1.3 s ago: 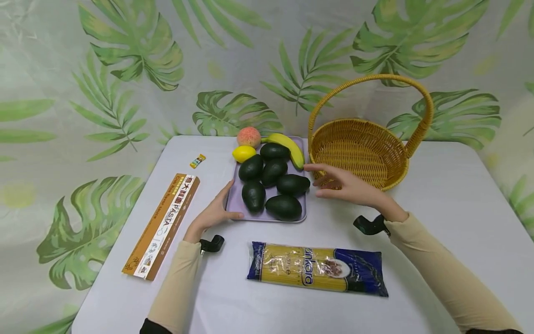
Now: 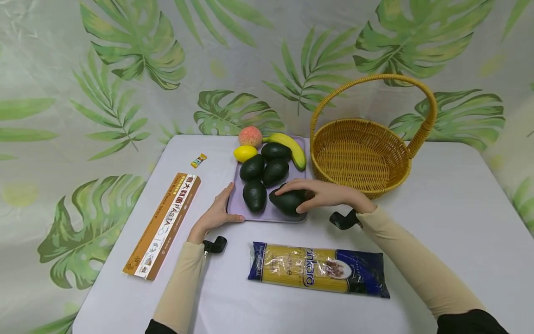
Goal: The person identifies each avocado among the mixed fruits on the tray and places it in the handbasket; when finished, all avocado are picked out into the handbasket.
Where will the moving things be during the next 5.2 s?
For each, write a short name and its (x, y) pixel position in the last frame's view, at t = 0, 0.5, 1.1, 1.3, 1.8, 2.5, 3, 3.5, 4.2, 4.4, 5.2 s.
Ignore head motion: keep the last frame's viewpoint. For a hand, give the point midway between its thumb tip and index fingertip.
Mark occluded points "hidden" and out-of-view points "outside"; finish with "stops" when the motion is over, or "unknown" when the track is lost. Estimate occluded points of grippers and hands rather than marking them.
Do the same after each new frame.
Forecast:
dark green avocado: (289, 200) (336, 154) (353, 139) (350, 138) (340, 159) stops
dark green avocado: (296, 201) (296, 201) (296, 201) (296, 201) (296, 201) (296, 201) (296, 201) (295, 201) (316, 171) (341, 151) (366, 137)
right hand: (290, 201) (339, 149) (353, 129) (349, 129) (343, 138) (340, 149) (306, 183) (293, 203) (314, 170) (340, 148) (362, 132)

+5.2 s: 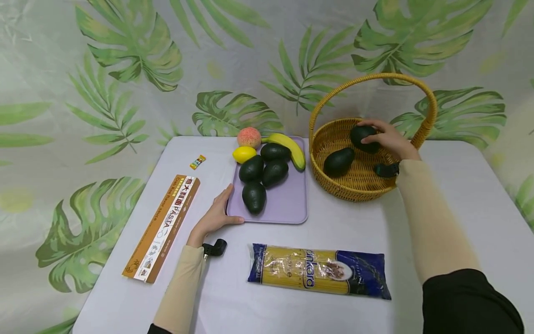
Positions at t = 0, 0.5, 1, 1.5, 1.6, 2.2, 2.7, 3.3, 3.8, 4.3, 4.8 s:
dark green avocado: (254, 198) (254, 198) (254, 198) (254, 198) (254, 198) (254, 197) (254, 198) (308, 164) (352, 136) (349, 134) (338, 143)
right hand: (361, 131) (365, 134) (352, 136) (299, 171) (290, 176) (253, 192) (253, 196) (314, 163) (353, 131) (350, 128) (355, 131)

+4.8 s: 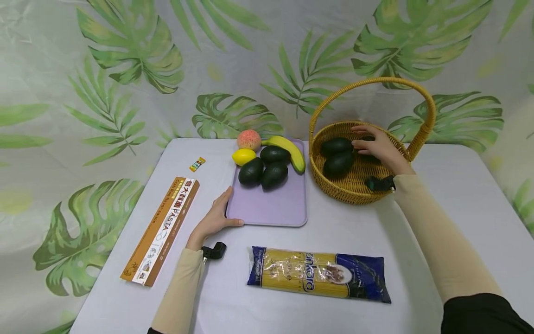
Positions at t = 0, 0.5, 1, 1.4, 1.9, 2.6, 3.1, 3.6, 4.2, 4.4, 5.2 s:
dark green avocado: (275, 175) (275, 175) (275, 175) (275, 175) (274, 177) (304, 164) (369, 153) (378, 156) (364, 168) stops
right hand: (354, 134) (337, 151) (294, 172) (280, 171) (275, 171) (306, 156) (368, 145) (378, 148) (373, 154) (372, 151) (288, 161)

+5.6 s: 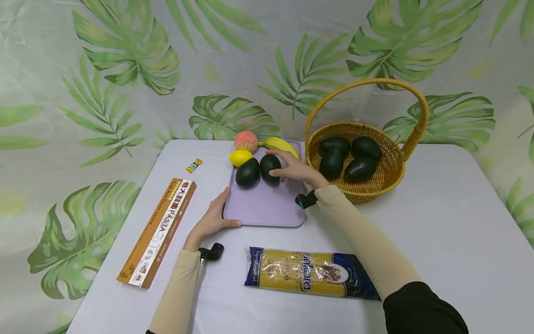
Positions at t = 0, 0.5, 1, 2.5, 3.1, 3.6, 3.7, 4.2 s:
dark green avocado: (270, 168) (271, 168) (309, 164) (378, 177) stops
right hand: (272, 162) (269, 163) (309, 159) (365, 158) (285, 165) (255, 166) (251, 166) (248, 169)

